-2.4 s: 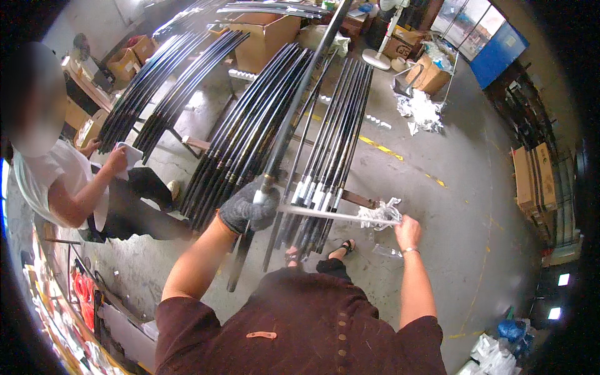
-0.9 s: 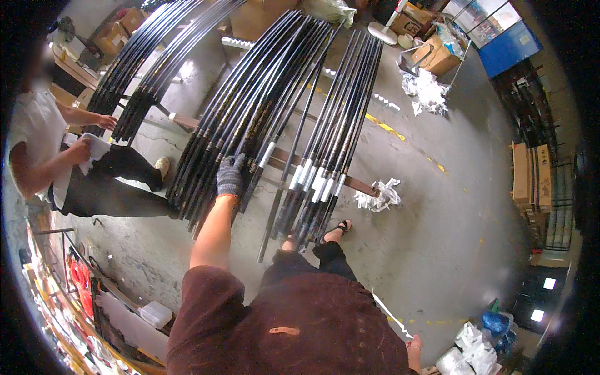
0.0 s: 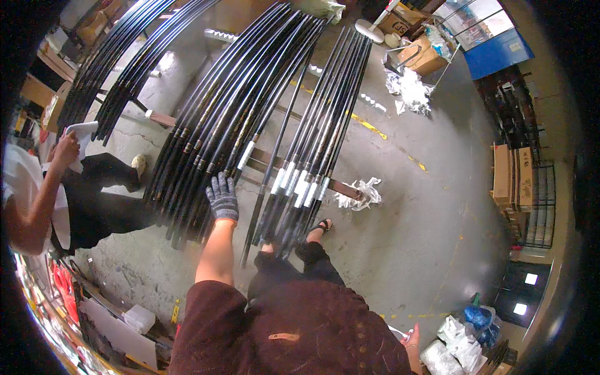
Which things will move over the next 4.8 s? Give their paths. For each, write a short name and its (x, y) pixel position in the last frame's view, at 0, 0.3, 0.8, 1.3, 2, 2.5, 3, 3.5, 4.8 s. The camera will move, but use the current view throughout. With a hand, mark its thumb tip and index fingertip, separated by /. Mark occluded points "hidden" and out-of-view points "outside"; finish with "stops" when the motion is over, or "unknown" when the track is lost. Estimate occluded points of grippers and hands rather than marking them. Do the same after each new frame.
black fishing rod: (269, 110) (272, 107) (315, 76) (371, 57) (411, 68) (408, 79) (408, 100) (402, 80) (361, 108)
bunch of white wrapping strips: (401, 335) (397, 332) (376, 286) (346, 263) (355, 264) (359, 249) (380, 242) (380, 254) (346, 215)
left hand: (229, 194)/(228, 178) (231, 192)/(227, 178) (288, 204)/(298, 182) (348, 225)/(359, 192) (370, 240)/(379, 198) (366, 233)/(376, 196) (362, 234)/(376, 194) (372, 230)/(378, 184) (303, 242)/(316, 212)
right hand: (416, 325)/(410, 330) (408, 323)/(407, 326) (384, 269)/(384, 263) (343, 246)/(336, 240) (352, 249)/(358, 252) (372, 227)/(376, 234) (400, 231)/(401, 238) (404, 247)/(403, 252) (361, 214)/(364, 217)

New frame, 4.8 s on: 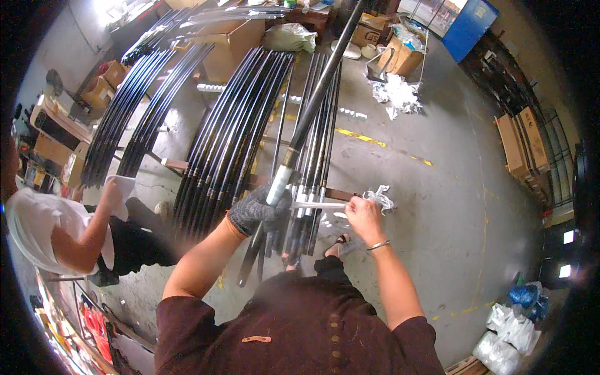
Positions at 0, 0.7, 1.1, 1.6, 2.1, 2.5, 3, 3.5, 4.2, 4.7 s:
black fishing rod: (309, 114) (244, 135) (229, 143) (235, 152) hidden hidden hidden hidden hidden hidden
black fishing rod: (278, 142) (278, 142) (278, 142) (278, 142) (265, 163) (244, 154) (284, 139) stops
black fishing rod: hidden hidden hidden (293, 148) (293, 148) (293, 148) (291, 148) (297, 105) (328, 73) (329, 70)
bunch of white wrapping strips: (336, 210) (415, 255) (414, 295) (411, 328) (410, 309) (399, 298) (401, 316) (383, 281) (345, 236) (352, 234)
left hand: (275, 216)/(288, 198) (221, 227)/(236, 200) (224, 205)/(216, 189) (229, 199)/(227, 188) (266, 267)/(260, 260) (242, 231)/(241, 221) (272, 243)/(269, 235) (284, 207)/(298, 203) (339, 205)/(340, 191) (345, 207)/(343, 191)
right hand: (349, 205)/(353, 208) (432, 254)/(435, 254) (428, 313)/(430, 313) (426, 330)/(425, 331) (430, 306)/(430, 306) (421, 295)/(422, 295) (423, 309)/(419, 316) (386, 255)/(384, 256) (342, 231)/(343, 229) (339, 232)/(348, 230)

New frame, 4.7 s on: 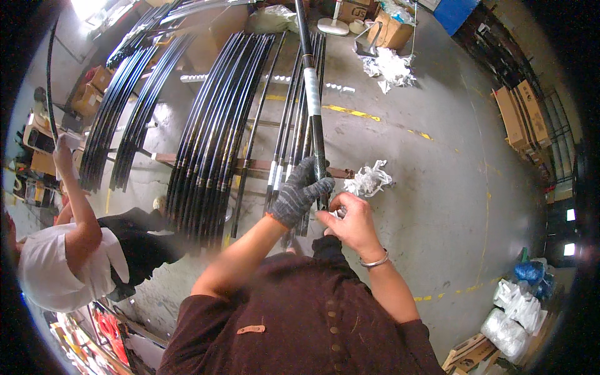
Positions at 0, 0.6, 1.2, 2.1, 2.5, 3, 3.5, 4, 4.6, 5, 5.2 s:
black fishing rod: (256, 125) (256, 125) (256, 125) (256, 125) (256, 125) (256, 125) (256, 125) (256, 125) (256, 125) (250, 113) (250, 125)
black fishing rod: (307, 45) (292, 45) (328, 62) (365, 69) (347, 63) (359, 70) (346, 70) (285, 104) (217, 123) (242, 122) (245, 120)
bunch of white wrapping strips: (337, 213) (335, 212) (362, 198) (359, 195) (333, 193) (331, 182) (321, 173) (323, 178) (415, 266) (390, 290) (392, 289)
left hand: (328, 184)/(326, 167) (324, 203)/(327, 175) (322, 201)/(324, 170) (316, 187)/(330, 159) (305, 182)/(316, 159) (314, 186)/(314, 148) (309, 179)/(304, 144) (243, 206)/(264, 177) (214, 192)/(209, 173) (240, 181)/(234, 163) (243, 181)/(236, 162)
right hand: (323, 211)/(334, 209) (339, 200)/(348, 202) (377, 185)/(381, 184) (363, 169)/(363, 155) (329, 166)/(326, 159) (323, 169)/(325, 171) (296, 171)/(310, 169) (335, 176)/(343, 176) (425, 273)/(430, 275) (400, 321)/(406, 323) (403, 330)/(409, 330)

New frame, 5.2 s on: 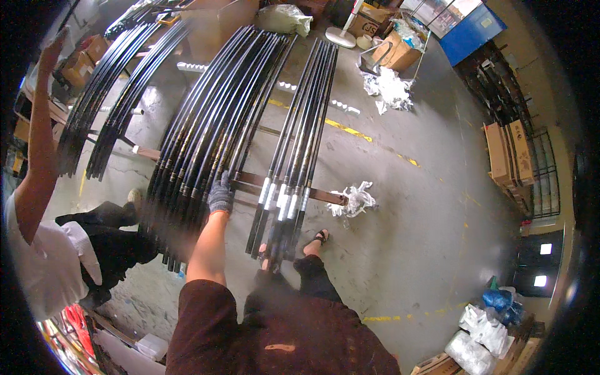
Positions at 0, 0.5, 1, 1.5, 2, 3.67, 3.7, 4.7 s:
black fishing rod: (285, 127) (285, 127) (274, 140) (287, 97) (312, 59) (358, 58) (357, 57) (360, 63)
bunch of white wrapping strips: (368, 312) (374, 310) (381, 308) (348, 271) (319, 266) (344, 263) (344, 267) (341, 256)
left hand: (230, 192)/(225, 171) (227, 213)/(231, 197) (255, 235)/(253, 227) (276, 220)/(290, 203) (323, 221)/(334, 193) (351, 230)/(353, 204) (350, 231)/(353, 204) (347, 237)/(345, 199)
right hand: (376, 350)/(381, 350) (390, 352)/(394, 349) (399, 308)/(401, 307) (352, 262)/(353, 249) (323, 261)/(324, 250) (337, 259)/(338, 260) (336, 262)/(338, 263) (342, 249)/(350, 249)

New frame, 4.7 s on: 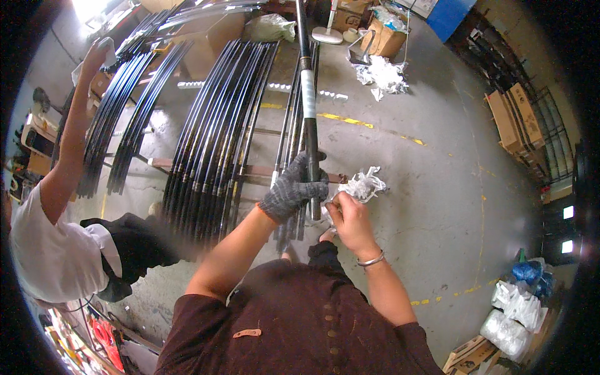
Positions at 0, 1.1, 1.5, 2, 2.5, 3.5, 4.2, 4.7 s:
black fishing rod: (304, 45) (282, 69) (306, 65) (266, 68) (315, 73) (359, 78) (322, 99) (283, 122)
bunch of white wrapping strips: (329, 214) (365, 211) (369, 191) (371, 213) (383, 223) (322, 185) (338, 204) (389, 250)
left hand: (324, 188)/(320, 158) (296, 196)/(303, 169) (291, 184)/(292, 157) (283, 180)/(283, 146) (273, 184)/(281, 154) (307, 188)/(311, 163) (262, 209)/(280, 167) (254, 212)/(261, 182)
right hand: (329, 207)/(337, 207) (373, 198)/(376, 200) (398, 186)/(398, 192) (396, 203)/(399, 212) (395, 203)/(398, 197) (308, 179)/(315, 182) (349, 205)/(354, 206) (404, 251)/(408, 253)

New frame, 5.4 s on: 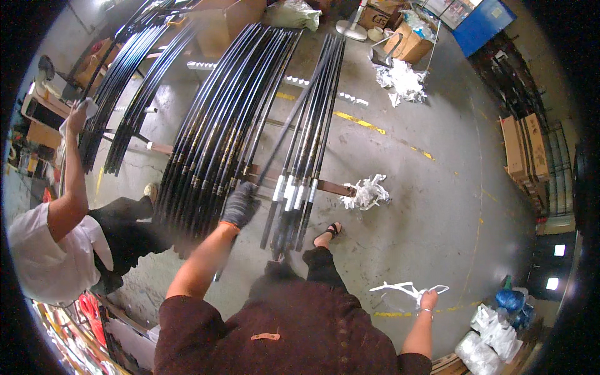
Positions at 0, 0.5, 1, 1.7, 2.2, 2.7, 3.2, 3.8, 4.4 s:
black fishing rod: (286, 131) (242, 133) hidden hidden hidden hidden hidden hidden hidden
black fishing rod: (296, 127) (296, 127) (290, 128) (295, 83) (325, 60) (311, 44) (312, 38) (336, 66) (383, 61)
bunch of white wrapping strips: (411, 292) (401, 310) (413, 295) (364, 247) (317, 258) (313, 252) (322, 238) (363, 217) (381, 240)
left hand: (259, 204)/(256, 188) (226, 189)/(224, 171) (272, 226)/(260, 217) (291, 206)/(303, 192) (324, 214)/(338, 192) (322, 217)/(326, 180) (321, 219)/(325, 179) (324, 211)/(332, 169) (323, 195)/(329, 159)
right hand: (423, 295)/(425, 297) (424, 311)/(426, 311) (431, 285)/(427, 290) (386, 230)/(384, 213) (326, 244)/(328, 232) (329, 234)/(330, 233) (330, 220)/(339, 223) (374, 218)/(378, 218) (398, 224)/(402, 218)

